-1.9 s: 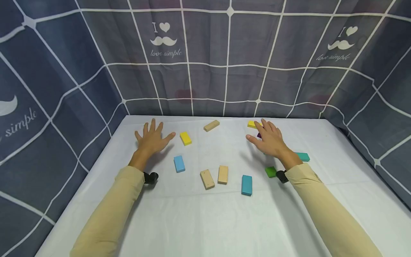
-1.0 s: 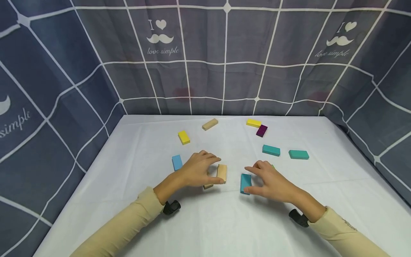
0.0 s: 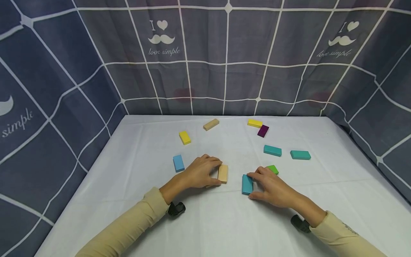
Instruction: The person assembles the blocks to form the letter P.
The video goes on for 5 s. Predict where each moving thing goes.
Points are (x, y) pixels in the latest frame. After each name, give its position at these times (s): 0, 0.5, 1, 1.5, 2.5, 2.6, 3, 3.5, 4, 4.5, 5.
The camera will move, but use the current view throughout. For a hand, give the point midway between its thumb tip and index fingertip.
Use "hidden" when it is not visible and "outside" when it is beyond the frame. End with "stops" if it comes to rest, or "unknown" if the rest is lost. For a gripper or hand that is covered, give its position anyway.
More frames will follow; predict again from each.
teal-blue block: (247, 184) (243, 191) (233, 200) stops
plain wooden block: (223, 173) (223, 173) (224, 174) (227, 178) stops
left hand: (221, 175) (221, 175) (222, 176) (224, 177) (228, 181) (228, 181) (228, 181) (227, 181) (213, 171) (206, 180) (207, 177)
right hand: (248, 188) (242, 193) (233, 203) (232, 203) (232, 204) (232, 204) (230, 199) (230, 194) stops

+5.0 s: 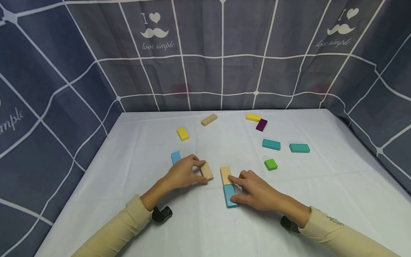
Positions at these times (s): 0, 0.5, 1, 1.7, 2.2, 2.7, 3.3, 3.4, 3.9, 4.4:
plain wooden block: (206, 171) (207, 168) (220, 157) (223, 159) stops
light blue block: (176, 157) (176, 157) (176, 157) (176, 157) (176, 157) (176, 157) (178, 159) (177, 159) (189, 150) (216, 144)
left hand: (205, 174) (206, 169) (218, 158) (221, 158) (208, 150) (175, 152) (176, 161) (176, 160) (189, 150) (216, 144)

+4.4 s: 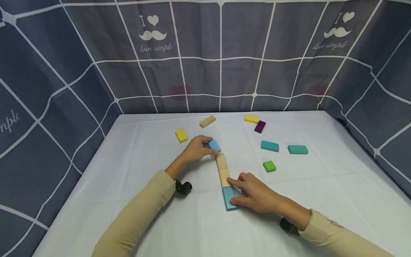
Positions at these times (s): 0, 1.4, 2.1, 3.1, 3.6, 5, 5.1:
yellow block: (181, 136) (181, 136) (181, 136) (181, 136) (181, 136) (213, 133) (213, 134)
left hand: (214, 146) (218, 147) (218, 147) (209, 137) (176, 130) (210, 133) (211, 133)

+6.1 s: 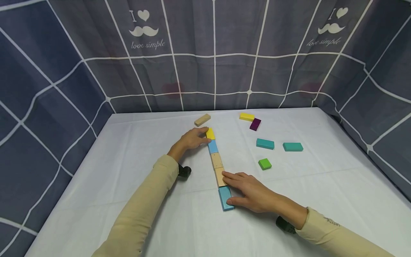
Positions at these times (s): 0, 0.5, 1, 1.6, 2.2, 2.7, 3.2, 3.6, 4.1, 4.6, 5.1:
left hand: (208, 134) (207, 133) (206, 134) (214, 147) (215, 151) unknown

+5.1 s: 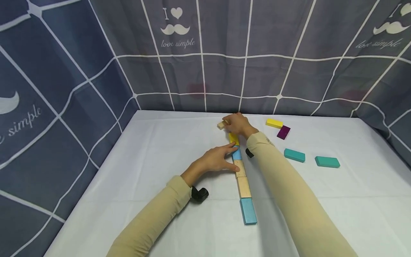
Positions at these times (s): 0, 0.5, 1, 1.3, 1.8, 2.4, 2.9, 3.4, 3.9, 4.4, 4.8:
plain wooden block: (223, 124) (228, 125) (243, 130) (247, 133) stops
yellow block: (274, 124) (274, 124) (274, 124) (274, 124) (274, 124) (274, 124) (274, 124) (274, 123) (272, 127) (265, 132) (264, 131)
right hand: (223, 123) (230, 123) (244, 129) (249, 133) (247, 132) (247, 128) (271, 122) (276, 124) (276, 127) (268, 132) (267, 132)

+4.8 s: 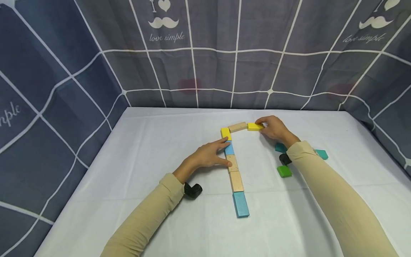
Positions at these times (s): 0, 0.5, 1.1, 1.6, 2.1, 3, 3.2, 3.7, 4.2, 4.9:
purple block: hidden hidden (277, 127) (272, 134) stops
teal block: (281, 148) (281, 148) (281, 148) (281, 148) (281, 148) (281, 148) (281, 148) (281, 148) (281, 148) (285, 157)
right hand: (258, 127) (263, 124) (278, 128) (272, 135) (271, 136) (272, 134) (272, 134) (272, 134) (280, 139) (279, 154)

